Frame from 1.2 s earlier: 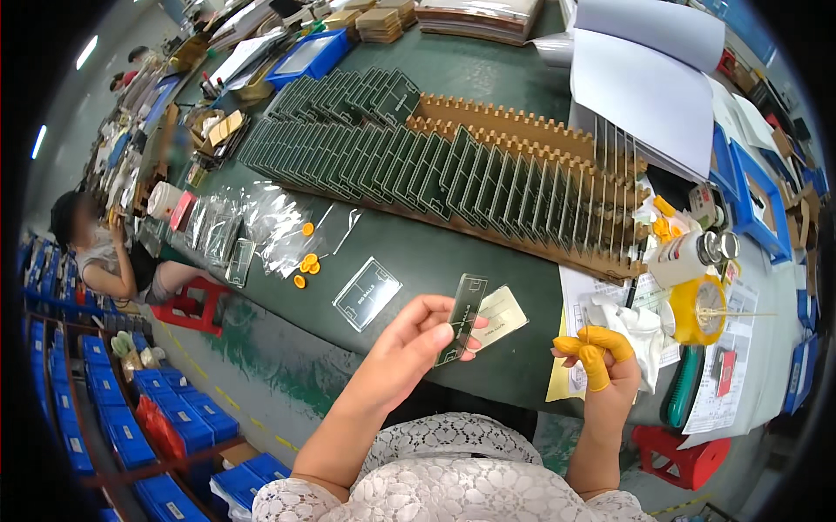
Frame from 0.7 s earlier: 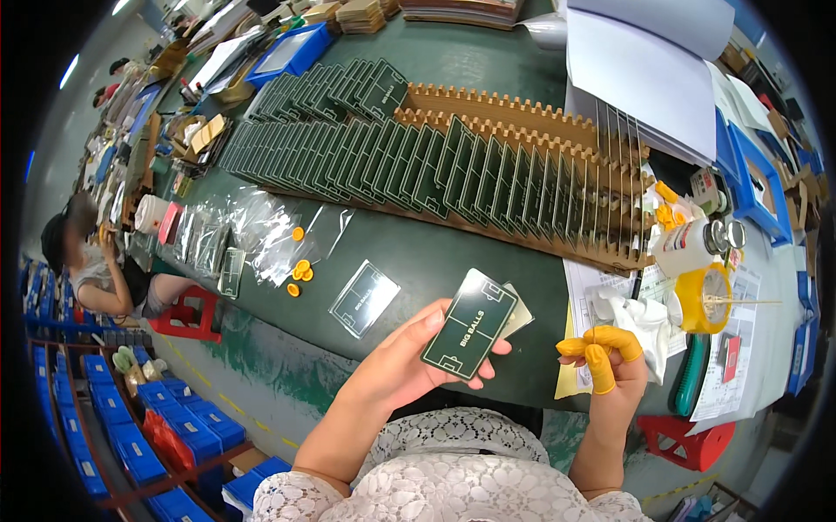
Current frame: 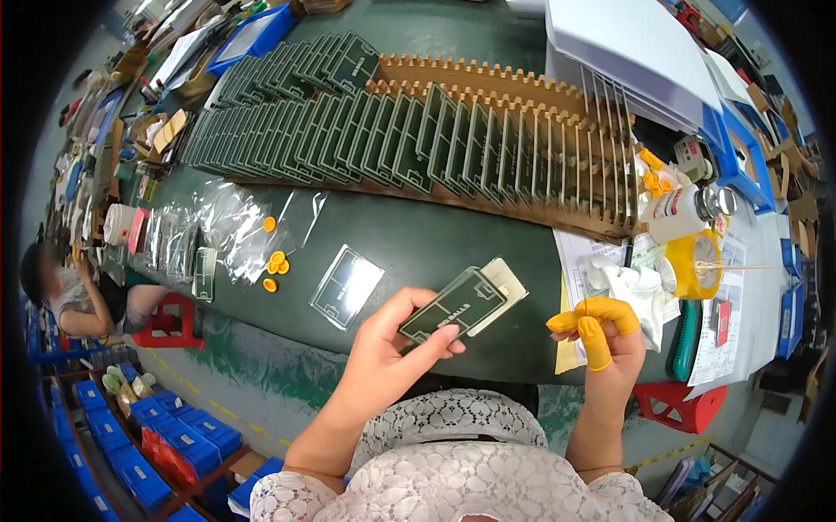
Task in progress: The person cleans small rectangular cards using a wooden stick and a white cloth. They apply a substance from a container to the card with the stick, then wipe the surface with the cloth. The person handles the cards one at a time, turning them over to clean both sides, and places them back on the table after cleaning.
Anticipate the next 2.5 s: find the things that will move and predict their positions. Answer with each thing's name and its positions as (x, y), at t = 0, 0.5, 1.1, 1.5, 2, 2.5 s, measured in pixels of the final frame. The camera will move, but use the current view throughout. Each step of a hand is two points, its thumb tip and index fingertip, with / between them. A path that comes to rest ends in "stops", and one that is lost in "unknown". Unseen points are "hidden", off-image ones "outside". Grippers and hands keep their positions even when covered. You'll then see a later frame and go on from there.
green soccer-field card: (452, 311) (452, 303) (442, 287) (411, 290) (401, 268) (425, 267)
thin wooden stick: (585, 307) (578, 304) (552, 309) (507, 313) (495, 309) (512, 317)
left hand: (449, 332)/(447, 307) (435, 317)/(436, 308) (414, 307)/(418, 287) (382, 289)/(394, 274) (381, 288)/(371, 279) (408, 301)/(394, 293)
right hand: (583, 322)/(583, 306) (577, 321)/(577, 304) (557, 325)/(565, 309) (520, 334)/(523, 313) (515, 330)/(514, 309) (525, 334)/(531, 318)

